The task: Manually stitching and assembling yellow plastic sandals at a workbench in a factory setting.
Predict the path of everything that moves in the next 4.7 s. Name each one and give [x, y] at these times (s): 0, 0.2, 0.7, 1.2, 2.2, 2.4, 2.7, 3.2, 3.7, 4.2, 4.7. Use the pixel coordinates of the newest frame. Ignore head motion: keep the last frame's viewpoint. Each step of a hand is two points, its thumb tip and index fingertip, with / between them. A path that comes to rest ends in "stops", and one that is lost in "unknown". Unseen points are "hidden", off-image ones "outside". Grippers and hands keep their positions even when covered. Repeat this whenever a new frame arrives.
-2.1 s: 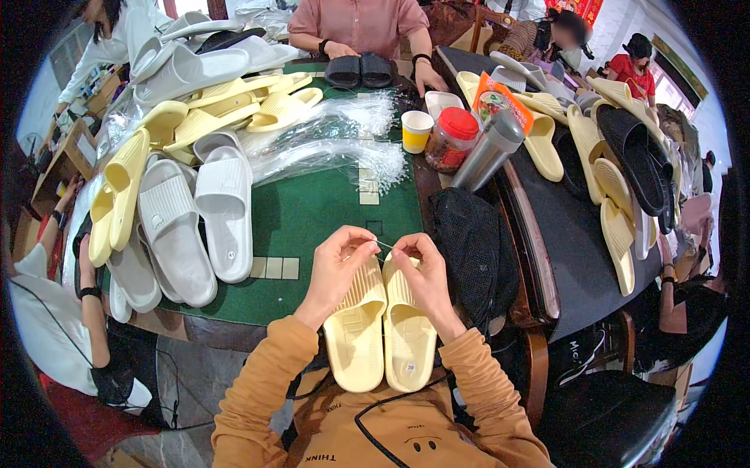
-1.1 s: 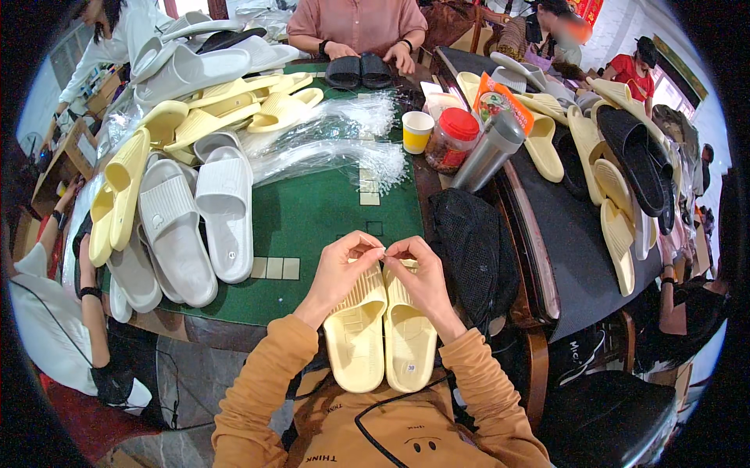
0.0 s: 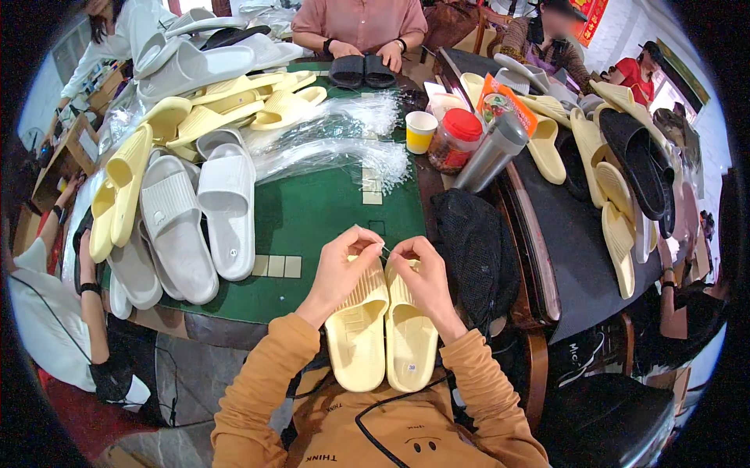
left hand: [378, 247]/[379, 243] [375, 244]/[376, 241] [373, 242]/[374, 239] [371, 242]/[374, 241] [368, 240]/[372, 233] [366, 237]/[370, 230] [367, 239]/[370, 232] [368, 238]/[370, 237] [370, 240]/[372, 239] [381, 251]/[382, 249] [378, 249]/[379, 244]

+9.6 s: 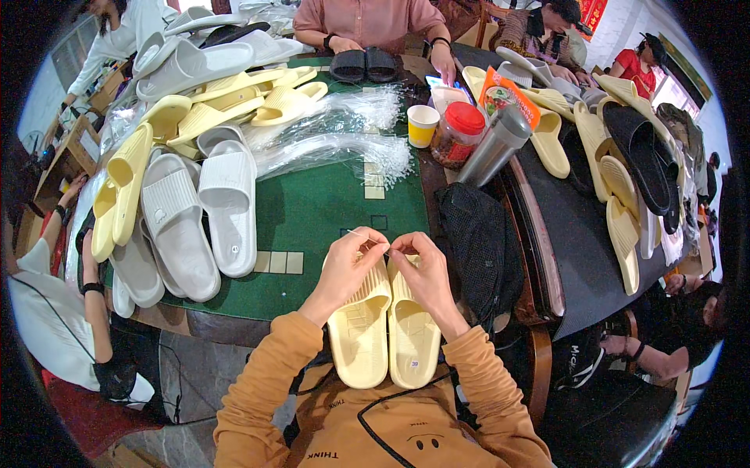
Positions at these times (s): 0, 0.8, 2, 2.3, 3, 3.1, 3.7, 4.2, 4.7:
thin clear plastic tag fastener: [375, 241] [376, 240] [377, 246] [376, 247] [388, 251] [387, 252] [378, 245] [373, 240] [373, 238]

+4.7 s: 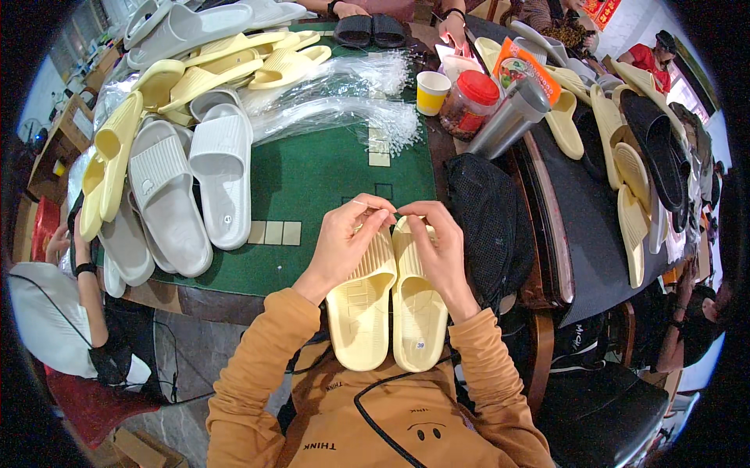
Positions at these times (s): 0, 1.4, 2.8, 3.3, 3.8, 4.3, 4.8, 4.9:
thin clear plastic tag fastener: [377, 208] [381, 217] [388, 227] [394, 228] [392, 225] [388, 224] [385, 217] [386, 217]
left hand: [385, 214]/[390, 211] [388, 222]/[386, 215] [390, 231]/[392, 226] [392, 231]/[391, 225] [384, 222]/[386, 215] stops
right hand: [406, 221]/[407, 211] [402, 224]/[403, 217] [396, 233]/[405, 226] [397, 233]/[405, 227] [401, 227]/[409, 222] [403, 227]/[412, 221] [407, 221]/[405, 211] [403, 223]/[402, 213]

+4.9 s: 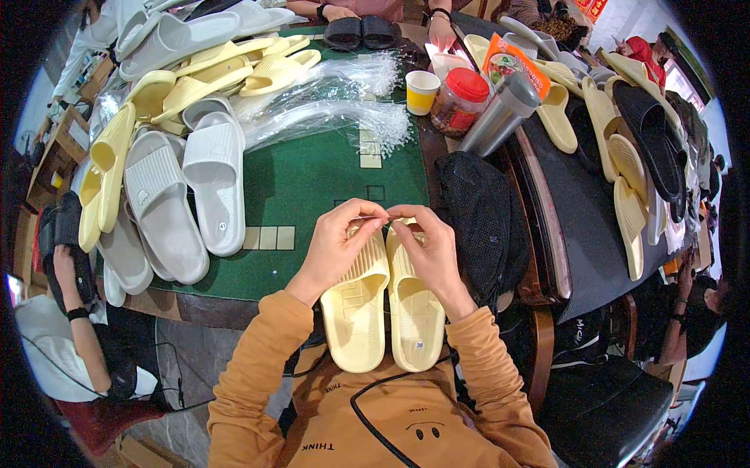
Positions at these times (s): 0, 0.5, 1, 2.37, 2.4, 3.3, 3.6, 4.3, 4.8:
left hand: [378, 221]/[382, 215] [379, 224]/[377, 214] [379, 230]/[376, 220] [368, 216]/[367, 213] [370, 217]/[368, 213] [374, 224]/[374, 219] stops

